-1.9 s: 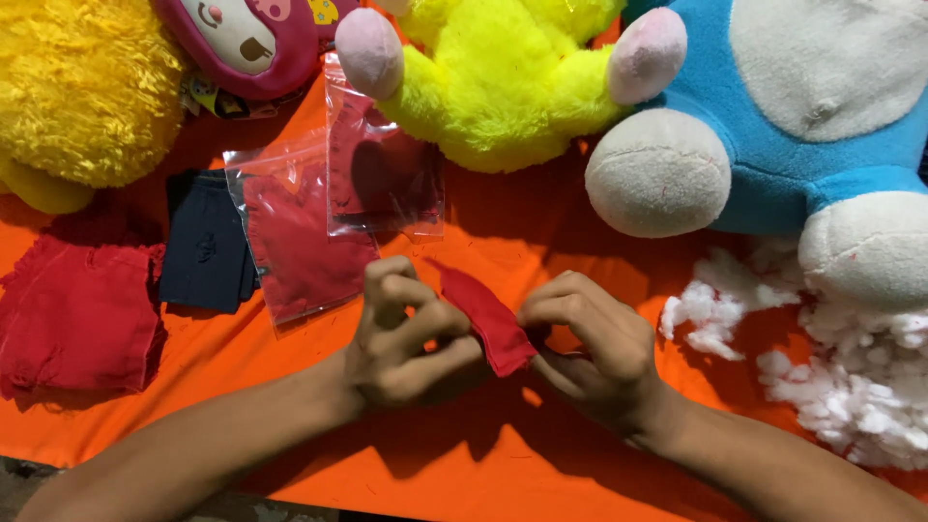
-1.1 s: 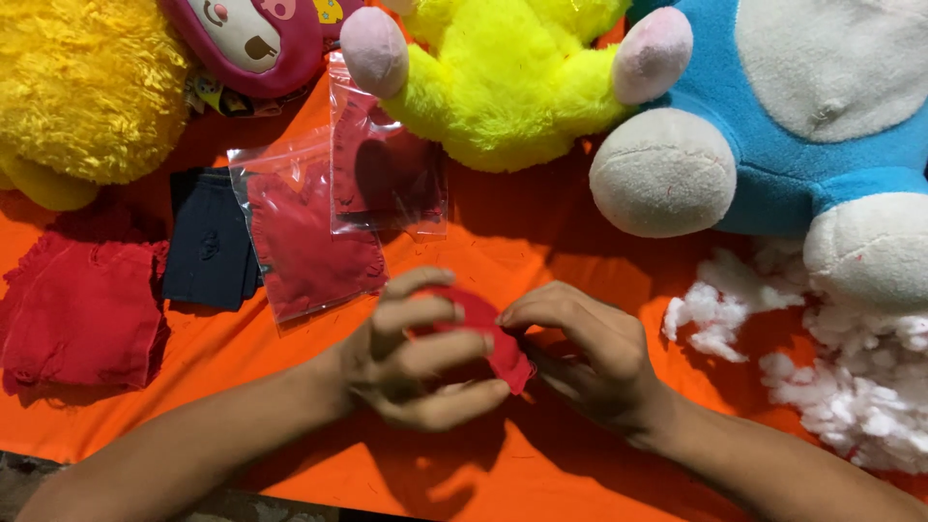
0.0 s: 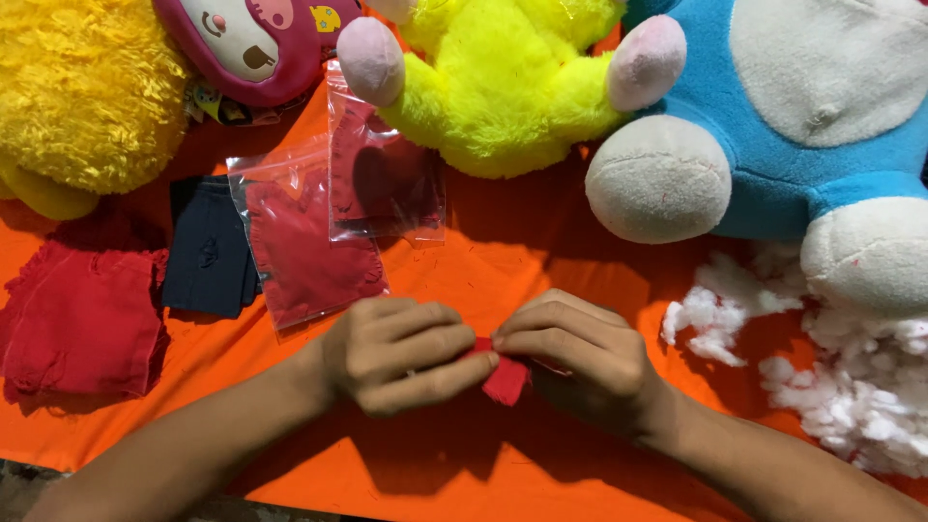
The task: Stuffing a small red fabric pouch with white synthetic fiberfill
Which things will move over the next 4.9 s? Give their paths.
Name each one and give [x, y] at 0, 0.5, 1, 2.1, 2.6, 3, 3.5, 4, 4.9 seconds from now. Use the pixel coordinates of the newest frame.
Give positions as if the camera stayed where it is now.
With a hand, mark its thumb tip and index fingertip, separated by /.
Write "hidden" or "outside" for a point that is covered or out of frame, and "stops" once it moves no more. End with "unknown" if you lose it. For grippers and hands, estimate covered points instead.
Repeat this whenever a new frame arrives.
small red fabric pouch: [500, 371] [471, 335] [490, 359] [493, 365] [490, 352] [467, 352] [471, 388] [462, 324] [467, 346]
white fiberfill clump: [710, 313] [710, 313] [710, 313] [710, 313] [710, 313] [633, 320] [532, 330] [488, 284] [493, 288]
left hand: [474, 364]/[488, 357] [440, 331]/[452, 308] [449, 341]/[475, 333] [454, 350]/[479, 341] [438, 354]/[483, 321] [448, 318]/[468, 314] [462, 365]/[498, 360] [466, 343]/[483, 306] [468, 319]/[484, 299]
right hand: [503, 363]/[499, 347] [505, 373]/[502, 344] [492, 374]/[523, 363] [497, 358]/[541, 366] [517, 338]/[548, 361] [636, 363]/[600, 295] [526, 363]/[527, 331] [522, 346]/[518, 341] [543, 352]/[515, 333]

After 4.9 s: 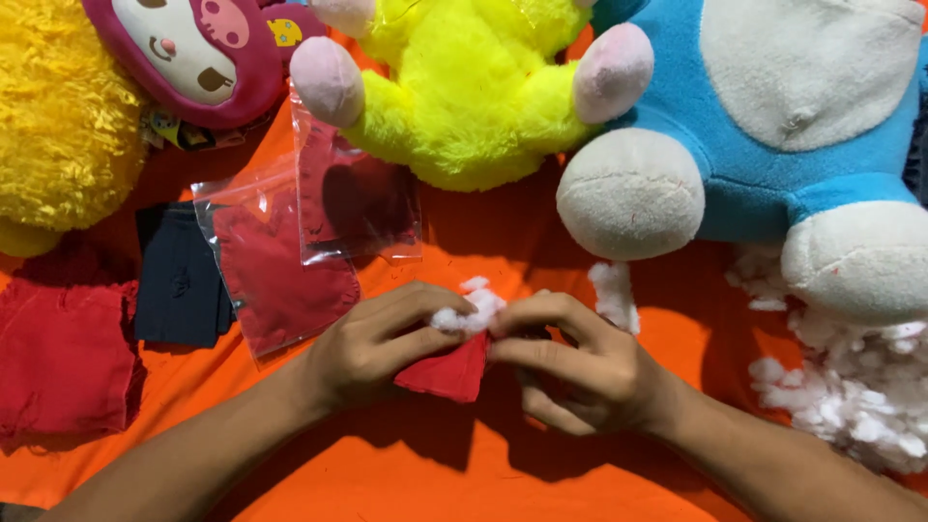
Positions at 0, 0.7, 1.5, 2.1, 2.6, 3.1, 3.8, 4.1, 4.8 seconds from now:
small red fabric pouch: [447, 368] [457, 379] [445, 381] [439, 361] [431, 359] [431, 342] [442, 355] [439, 368] [447, 363]
white fiberfill clump: [470, 309] [480, 301] [469, 317] [458, 304] [444, 306] [435, 297] [457, 298] [456, 307] [464, 301]
left hand: [447, 339]/[464, 317] [456, 341]/[466, 311] [458, 335]/[448, 336] [451, 325]/[450, 327] [443, 324]/[439, 326] [434, 316]/[438, 313] [442, 319]/[445, 319] [434, 322]/[452, 317] [432, 315]/[462, 307]
right hand: [523, 372]/[494, 354] [522, 374]/[489, 346] [477, 359]/[485, 317] [505, 346]/[504, 299] [498, 345]/[499, 306] [504, 346]/[508, 309] [506, 338]/[499, 286] [504, 348]/[498, 292] [505, 348]/[494, 297]

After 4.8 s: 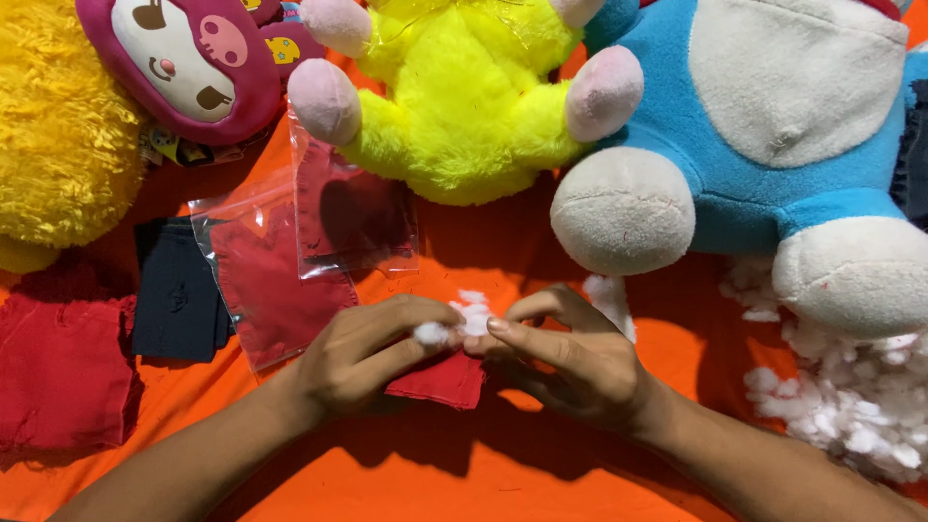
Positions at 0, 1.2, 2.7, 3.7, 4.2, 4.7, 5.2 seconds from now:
small red fabric pouch: [442, 380] [465, 368] [450, 337] [448, 334] [457, 339] [453, 339] [454, 363]
white fiberfill clump: [458, 320] [441, 315] [428, 295] [426, 300] [428, 306] [421, 300] [441, 313]
left hand: [428, 332]/[457, 323] [418, 336]/[449, 311] [435, 364]/[440, 300] [435, 351]/[440, 300] [422, 344]/[439, 307] [437, 355]/[440, 298] [424, 334]/[460, 322]
right hand: [500, 365]/[488, 315] [510, 368]/[504, 359] [499, 357]/[499, 339] [495, 342]/[511, 290] [502, 348]/[492, 297] [492, 360]/[523, 292] [500, 391]/[494, 309]

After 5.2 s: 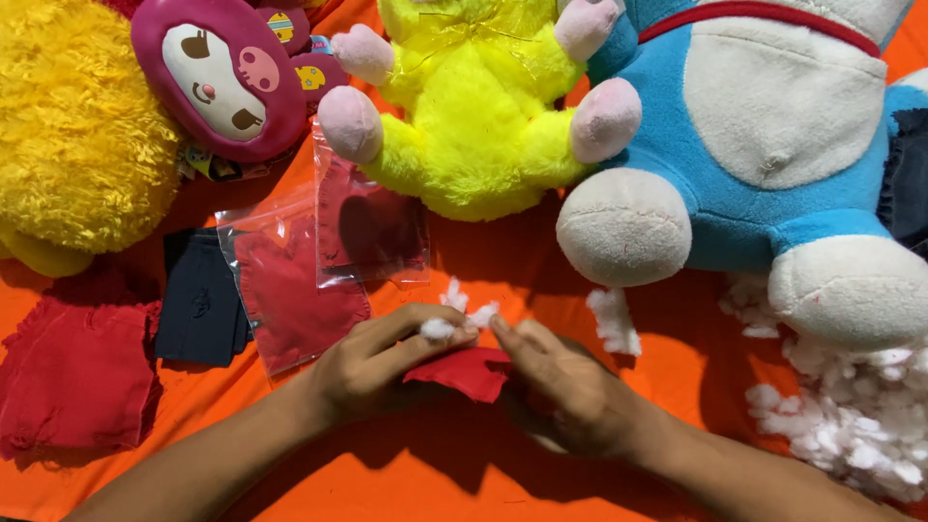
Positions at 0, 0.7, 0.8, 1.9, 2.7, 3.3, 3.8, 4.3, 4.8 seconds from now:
small red fabric pouch: [463, 373] [448, 403] [446, 416] [460, 410] [448, 426] [454, 411] [459, 405] [457, 399] [472, 432]
white fiberfill clump: [451, 325] [460, 344] [462, 357] [461, 363] [465, 373] [462, 368] [460, 364] [462, 355] [449, 375]
left hand: [435, 344]/[469, 334] [444, 366]/[468, 350] [447, 379]/[468, 363] [436, 403]/[465, 371] [451, 389]/[460, 377] [450, 388]/[458, 371] [446, 388]/[459, 372] [438, 379]/[450, 361] [437, 377]/[475, 355]
right hand: [507, 401]/[502, 321] [486, 410]/[466, 363] [488, 429]/[458, 379] [510, 449]/[502, 429] [489, 446]/[454, 427] [486, 435]/[461, 391] [520, 418]/[514, 403] [501, 417]/[496, 380] [495, 358]/[496, 328]

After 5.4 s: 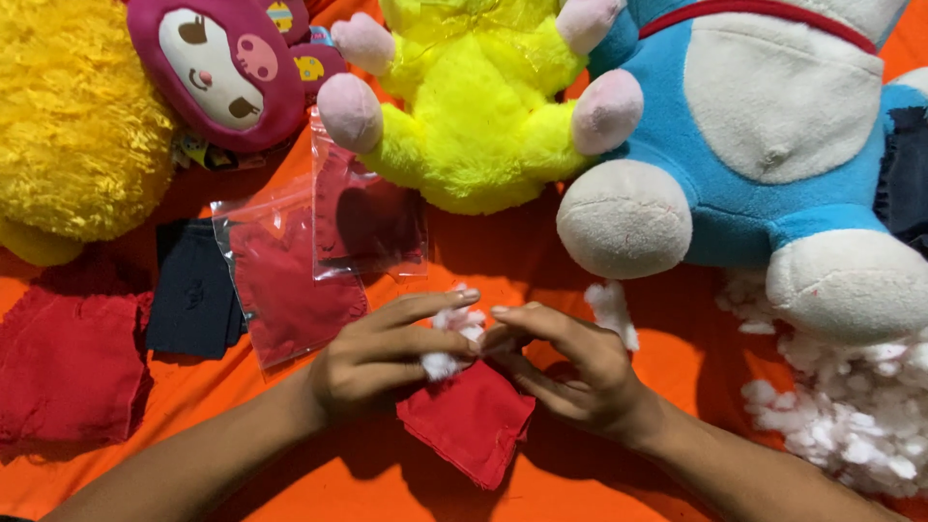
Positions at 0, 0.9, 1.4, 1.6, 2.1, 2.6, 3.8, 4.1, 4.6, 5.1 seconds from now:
small red fabric pouch: [468, 421] [444, 375] [455, 374] [457, 378] [464, 386] [456, 384] [459, 432] [466, 436] [448, 348] [450, 368]
white fiberfill clump: [442, 362] [420, 311] [428, 321] [433, 332] [438, 344] [442, 335] [451, 349] [466, 360] [545, 358] [522, 360]
left hand: [435, 388]/[435, 370] [441, 356]/[455, 327] [453, 378]/[451, 343] [448, 396]/[442, 348] [427, 397]/[445, 350] [441, 392]/[459, 352] [452, 371]/[466, 369] [458, 374]/[464, 378] [437, 365]/[453, 326] [424, 374]/[461, 334]
right hand: [502, 362]/[501, 315] [512, 382]/[515, 366] [487, 376]/[501, 378] [490, 407]/[491, 381] [493, 398]/[506, 396] [507, 386]/[502, 378] [496, 355]/[484, 338] [482, 362]/[471, 365] [549, 383]/[577, 361] [524, 391]/[522, 370]

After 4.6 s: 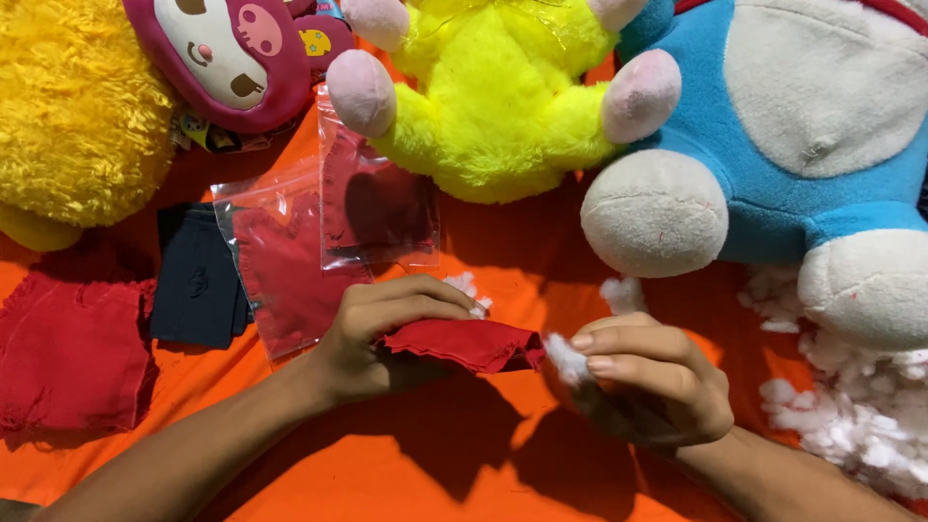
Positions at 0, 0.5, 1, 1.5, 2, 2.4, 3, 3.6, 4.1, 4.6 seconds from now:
small red fabric pouch: [464, 345] [467, 367] [469, 350] [471, 351] [465, 366] [466, 365] [467, 372] [472, 353] [473, 369] [482, 382]
white fiberfill clump: [566, 358] [542, 360] hidden hidden hidden hidden hidden hidden hidden hidden
left hand: [454, 364]/[469, 322] [441, 373]/[477, 330] [458, 371]/[475, 328] [451, 368]/[473, 329] [450, 381]/[476, 338] [448, 382]/[477, 339] [472, 413]/[483, 352] [466, 359]/[466, 329] [461, 394]/[475, 339] [455, 391]/[458, 371]
right hand: [568, 383]/[600, 363] [543, 393]/[542, 370] [539, 365]/[566, 333] [526, 372]/[547, 329] [520, 402]/[530, 360] [514, 396]/[524, 347] [517, 407]/[509, 368] [518, 385]/[532, 340] [531, 381]/[508, 328] [513, 420]/[463, 403]

